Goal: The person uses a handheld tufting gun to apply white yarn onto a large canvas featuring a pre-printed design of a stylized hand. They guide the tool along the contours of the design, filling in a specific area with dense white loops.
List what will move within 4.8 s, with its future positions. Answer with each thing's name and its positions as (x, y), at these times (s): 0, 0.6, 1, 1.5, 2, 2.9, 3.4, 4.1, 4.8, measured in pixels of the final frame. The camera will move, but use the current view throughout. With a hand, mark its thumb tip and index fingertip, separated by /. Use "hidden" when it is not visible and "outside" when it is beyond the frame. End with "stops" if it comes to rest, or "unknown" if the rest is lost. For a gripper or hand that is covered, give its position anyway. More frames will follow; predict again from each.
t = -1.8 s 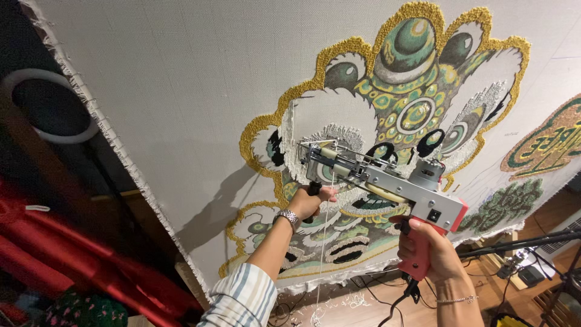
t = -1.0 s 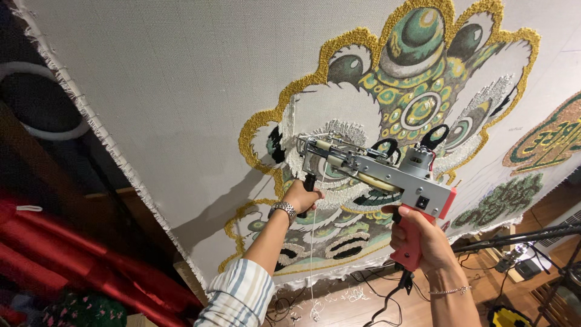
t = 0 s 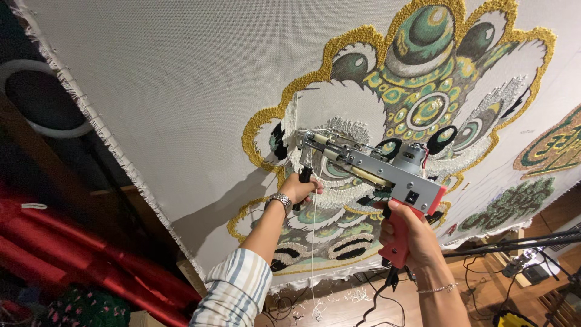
tufting gun with red handle: (389, 174) (368, 176) (359, 177) (360, 173) (363, 165) (372, 153) (377, 143) (387, 145) (468, 165)
white yarn strand: (314, 229) (323, 224) (319, 224) (335, 219) (342, 216) (335, 216) (331, 217) (353, 195) (367, 234)
left hand: (318, 184)/(320, 188) (308, 170)/(295, 177) (294, 166)/(289, 170) (293, 160)/(290, 164) (294, 152)/(290, 154) (296, 142)/(290, 146) (296, 135)/(290, 138) (315, 135)/(304, 145) (372, 167)/(378, 165)
right hand: (393, 203)/(378, 207) (362, 204)/(362, 210) (353, 205)/(354, 210) (353, 200)/(354, 204) (355, 192)/(358, 199) (363, 181)/(364, 185) (366, 174)/(366, 181) (377, 177)/(372, 179) (508, 208)/(458, 201)

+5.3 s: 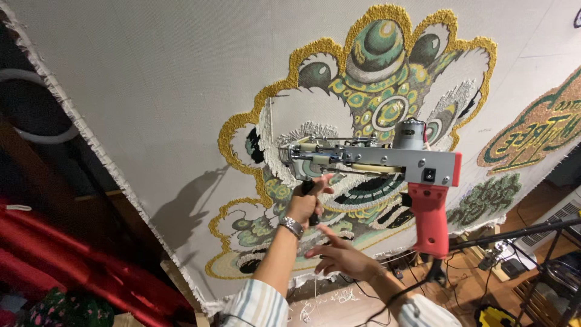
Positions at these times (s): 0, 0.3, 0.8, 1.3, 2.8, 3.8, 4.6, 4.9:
tufting gun with red handle: (395, 159) (360, 159) (273, 166) (274, 218) (381, 189) (366, 181) (347, 173) (329, 175)
white yarn strand: (317, 245) (332, 226) (359, 250) (389, 185) (304, 236) (296, 237) (293, 233) (292, 228)
left hand: (323, 179)/(330, 176) (294, 175)/(300, 177) (226, 188)/(233, 194) (218, 226)/(216, 234) (314, 194)/(313, 199) (307, 185)/(305, 188) (295, 176)/(292, 179) (282, 175)/(271, 181)
right hand: (322, 251)/(317, 234) (368, 274)/(381, 273) (482, 229)/(482, 231) outside/(366, 15) (391, 213)/(376, 221) (368, 202)/(361, 212) (344, 195)/(347, 207) (324, 195)/(331, 205)

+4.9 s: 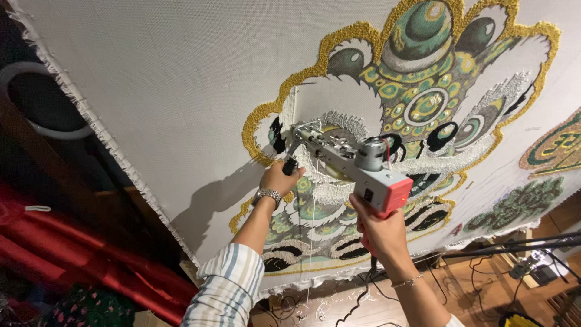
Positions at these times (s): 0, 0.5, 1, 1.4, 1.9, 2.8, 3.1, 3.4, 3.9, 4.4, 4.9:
tufting gun with red handle: (357, 174) (349, 179) (350, 177) (351, 175) (355, 161) (363, 151) (368, 145) (372, 143) (385, 147) (426, 148) (418, 175)
white yarn strand: (312, 227) (314, 227) (316, 225) (316, 225) (322, 213) (328, 217) (329, 219) (339, 211) (356, 198) (355, 215) (355, 232)
left hand: (304, 171)/(291, 177) (289, 167)/(281, 166) (287, 164)/(282, 165) (287, 161)/(280, 156) (287, 145)/(283, 146) (287, 141)/(281, 139) (285, 135)/(282, 136) (287, 132)/(283, 130) (325, 139)/(317, 142) (355, 153)/(356, 147) (351, 177)/(346, 165)
right hand: (354, 198)/(360, 208) (344, 205)/(349, 214) (345, 201)/(351, 219) (344, 199)/(349, 213) (346, 186)/(352, 199) (354, 181)/(357, 189) (356, 175)/(360, 183) (359, 173)/(360, 182) (378, 181)/(375, 185) (434, 189)/(408, 189) (430, 213)/(406, 211)

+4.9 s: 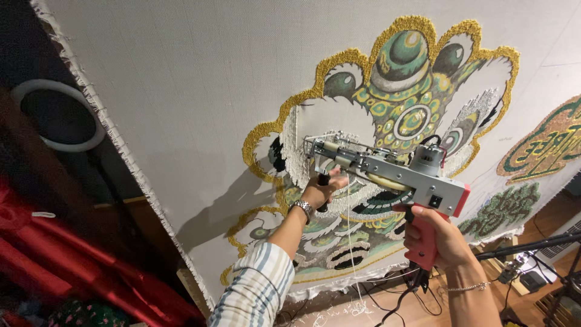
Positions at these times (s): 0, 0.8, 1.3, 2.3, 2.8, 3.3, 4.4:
tufting gun with red handle: (405, 177) (391, 187) (387, 185) (346, 190) (347, 184) (349, 179) (354, 160)
white yarn strand: (350, 234) (334, 239) (332, 239) (331, 234) (332, 231) hidden hidden
left hand: (344, 182)/(340, 172) (334, 196)/(332, 198) (331, 197)/(330, 199) (287, 177)/(279, 178) (284, 173)/(276, 169) (283, 169)/(278, 168) (281, 151)/(275, 152)
right hand: (417, 209)/(396, 209) (398, 214)/(380, 216) (394, 211)/(376, 213) (339, 215)/(341, 220) (339, 208)/(342, 214) (342, 202)/(343, 209) (345, 184)/(347, 188)

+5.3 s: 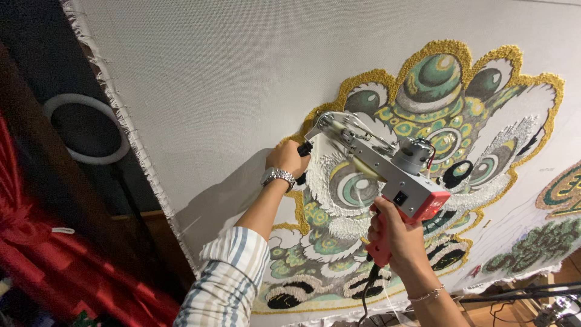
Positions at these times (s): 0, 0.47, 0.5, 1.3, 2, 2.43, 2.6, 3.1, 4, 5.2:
tufting gun with red handle: (390, 174) (414, 175) (418, 175) (430, 215) (418, 219) (416, 217) (415, 216) (403, 213) (415, 218) (395, 206)
white yarn strand: (361, 204) (352, 231) (354, 232) (358, 262) (345, 265) (340, 264) (339, 264) (336, 262) (337, 261) (339, 255)
left hand: (308, 158)/(301, 158) (354, 168)/(349, 165) (357, 169)/(354, 165) (365, 209)/(360, 207) (354, 216)/(350, 220) (354, 217)/(353, 219) (354, 217)/(354, 217) (346, 211)/(344, 214) (349, 213)/(342, 218) (335, 202)/(328, 207)
right hand: (379, 201)/(376, 211) (414, 211)/(399, 207) (420, 212)/(403, 208) (442, 257)/(414, 250) (429, 254)/(405, 251) (425, 251)/(401, 249) (423, 250)/(401, 248) (406, 245)/(391, 244) (428, 250)/(402, 250) (395, 234)/(385, 236)

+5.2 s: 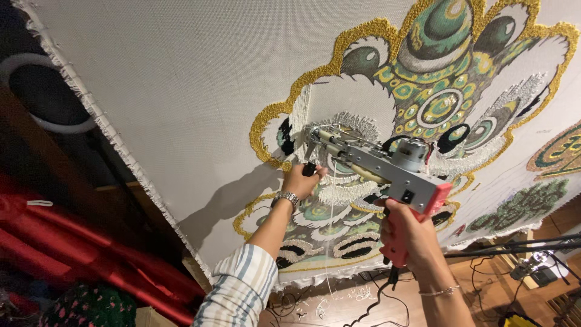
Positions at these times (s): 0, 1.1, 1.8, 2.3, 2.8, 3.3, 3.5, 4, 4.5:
tufting gun with red handle: (389, 173) (368, 176) (378, 165) (381, 153) (390, 142) (393, 136) (396, 138) (453, 147) (454, 167)
white yarn strand: (330, 225) (350, 228) (362, 248) (358, 212) (353, 177) (356, 169) (372, 171) (366, 207) (372, 226)
left hand: (326, 171)/(319, 176) (291, 164)/(287, 158) (294, 151)/(288, 143) (291, 144)/(287, 139) (293, 134)/(290, 131) (294, 128)/(291, 125) (303, 128)/(296, 126) (371, 147)/(372, 147) (376, 174)/(375, 173)
right hand: (389, 203)/(379, 206) (362, 206)/(364, 209) (371, 195)/(372, 199) (374, 185)/(373, 191) (381, 174)/(380, 183) (383, 168)/(381, 178) (387, 175)/(382, 178) (463, 192)/(431, 183) (474, 213)/(443, 203)

